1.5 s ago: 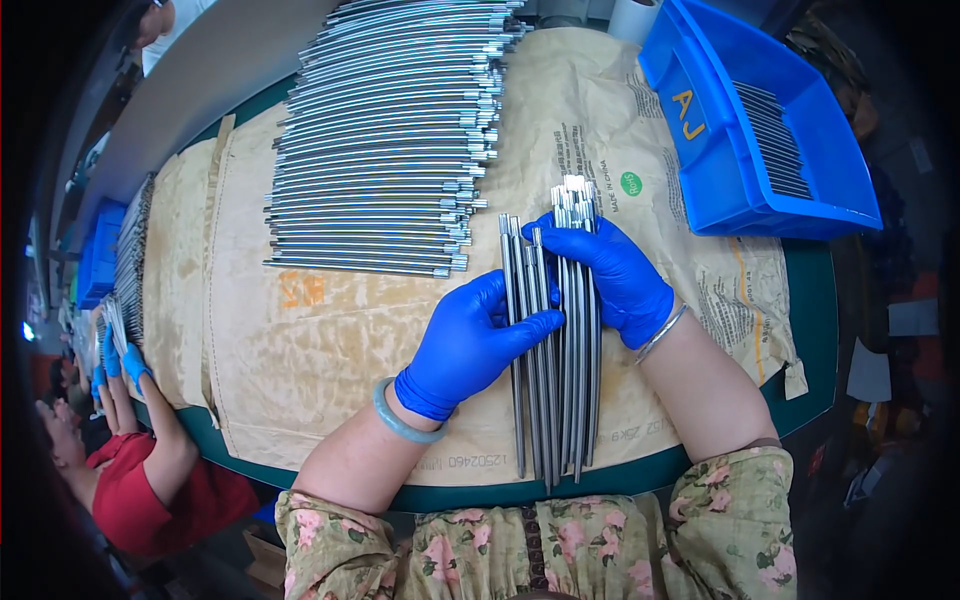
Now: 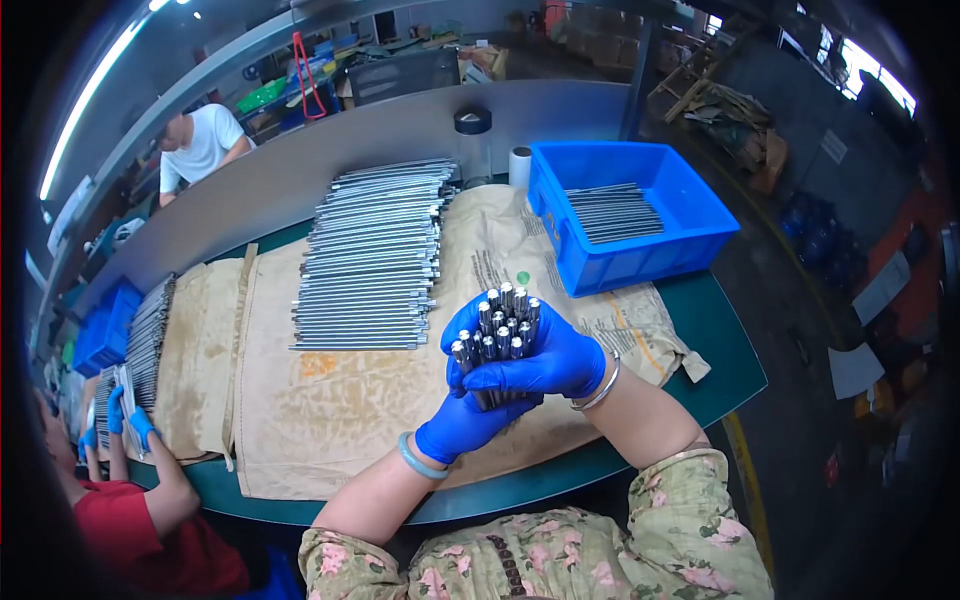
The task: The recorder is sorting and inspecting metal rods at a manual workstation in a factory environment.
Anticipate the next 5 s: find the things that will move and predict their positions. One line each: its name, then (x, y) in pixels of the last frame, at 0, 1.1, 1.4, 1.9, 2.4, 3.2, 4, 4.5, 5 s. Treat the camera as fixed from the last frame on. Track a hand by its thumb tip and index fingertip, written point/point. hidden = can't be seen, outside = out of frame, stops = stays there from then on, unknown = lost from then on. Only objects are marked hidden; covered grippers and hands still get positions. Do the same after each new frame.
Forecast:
bundle of metal rods: (497, 342) (507, 418) (523, 412) (532, 401) (536, 397) (523, 406) (503, 416) (471, 424) (480, 424)
left hand: (535, 405)/(534, 373) (520, 436)/(537, 428) (526, 432)/(540, 427) (530, 419)/(546, 412) (529, 414)/(543, 406) (497, 419)/(515, 416) (446, 426)/(479, 424) (440, 428)/(468, 426) (453, 427)/(479, 425)
right hand: (474, 378)/(453, 338) (534, 460)/(528, 460) (548, 444)/(538, 448) (559, 432)/(540, 430) (582, 413)/(540, 422) (567, 428)/(527, 435) (531, 432)/(507, 436) (537, 458)/(504, 460) (522, 444)/(501, 456)

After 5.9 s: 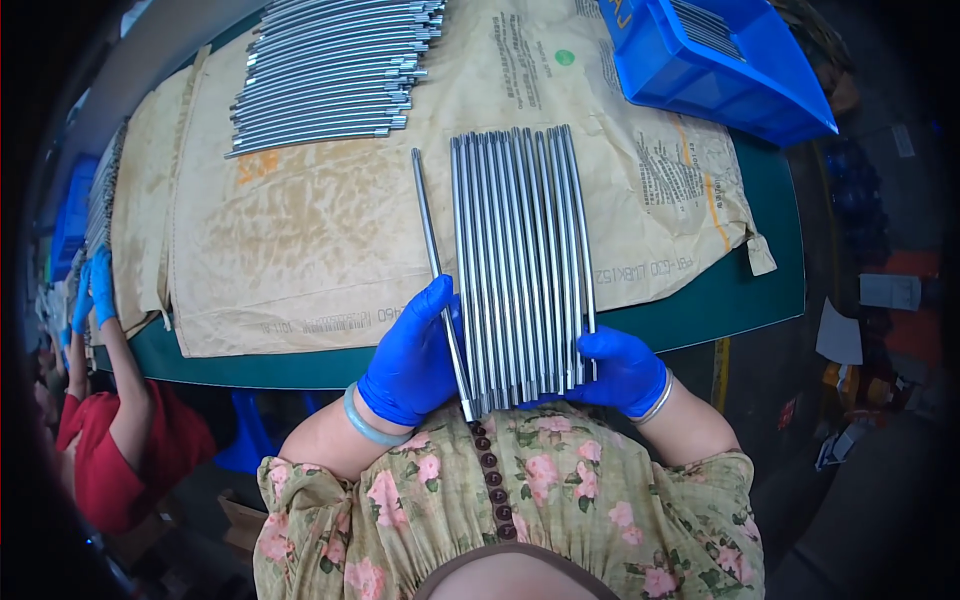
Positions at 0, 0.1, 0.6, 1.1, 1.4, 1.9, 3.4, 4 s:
bundle of metal rods: (519, 270) (526, 264) (588, 247) (545, 273) (533, 290) (498, 298) hidden hidden
left hand: (437, 282)/(495, 277) (433, 281)/(503, 278) (455, 268)/(542, 267) (501, 311)/(526, 287) (508, 318)/(538, 303) (534, 340)/(551, 307) (678, 79)/(689, 59) (635, 16)/(652, 21)
right hand: (585, 346)/(526, 325) (573, 345)/(523, 326) (656, 296)/(578, 292) (565, 377)/(522, 368) (550, 394)/(515, 384) (548, 481)/(545, 432) unknown

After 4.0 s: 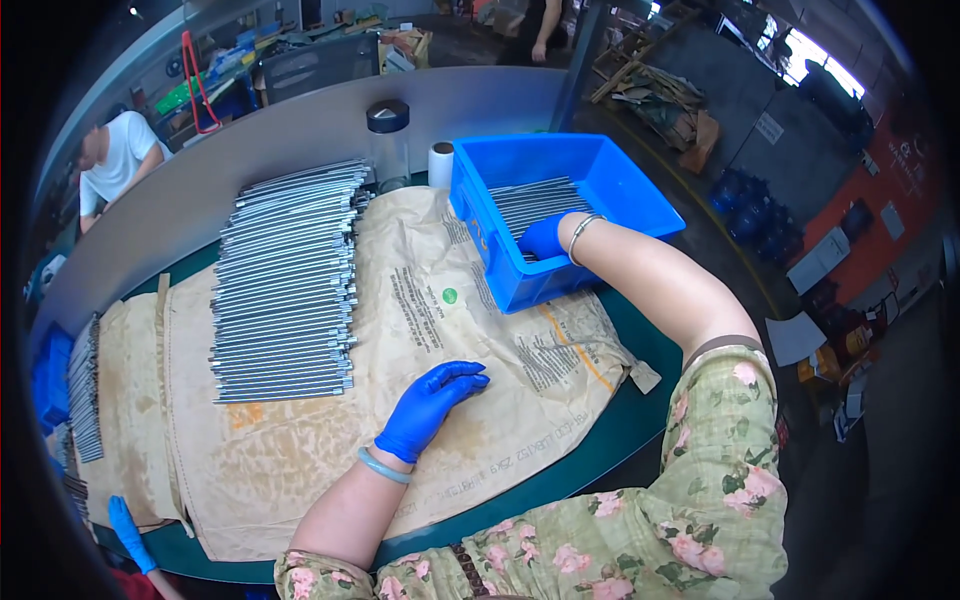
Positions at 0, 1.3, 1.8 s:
left hand: (469, 384)/(480, 370) (263, 508)/(259, 479) (221, 484)/(205, 441)
right hand: (531, 269)/(520, 258) (308, 490)/(287, 439) (290, 492)/(287, 456)

